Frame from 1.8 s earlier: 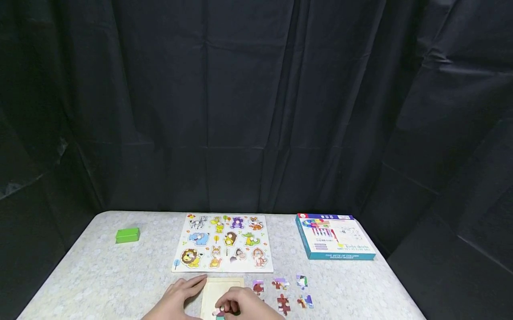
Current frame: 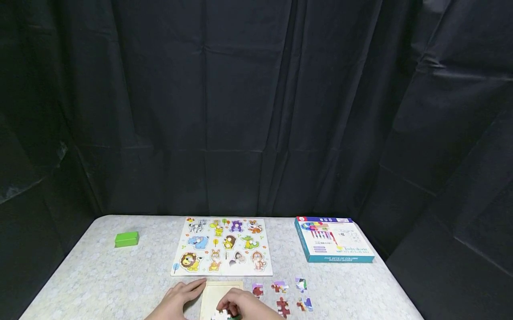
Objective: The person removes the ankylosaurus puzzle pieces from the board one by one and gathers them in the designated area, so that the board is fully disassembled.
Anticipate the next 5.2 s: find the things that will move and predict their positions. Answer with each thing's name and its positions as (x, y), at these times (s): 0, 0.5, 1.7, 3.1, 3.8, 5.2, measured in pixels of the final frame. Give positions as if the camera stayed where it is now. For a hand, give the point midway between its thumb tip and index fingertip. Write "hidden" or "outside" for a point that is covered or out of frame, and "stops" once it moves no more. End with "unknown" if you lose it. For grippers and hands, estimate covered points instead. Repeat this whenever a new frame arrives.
maroon and white jigsaw piece: (222, 315) (222, 314) (255, 287) hidden hidden hidden
right hand: (231, 309) (230, 305) (263, 280) (295, 317) (295, 315) (254, 296)

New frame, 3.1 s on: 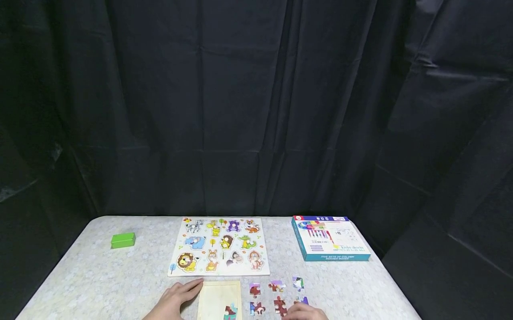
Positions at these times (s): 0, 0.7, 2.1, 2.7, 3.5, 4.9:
right hand: (292, 315) (292, 314) (251, 295) (251, 299) (246, 305) (243, 305)

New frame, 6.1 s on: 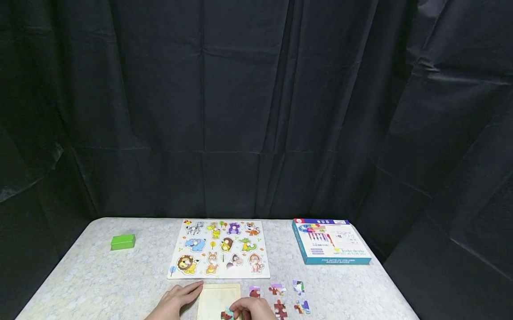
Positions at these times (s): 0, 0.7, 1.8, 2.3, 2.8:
teal and red jigsaw piece: (228, 315) (251, 285) hidden hidden hidden
right hand: (242, 307) (261, 279) unknown

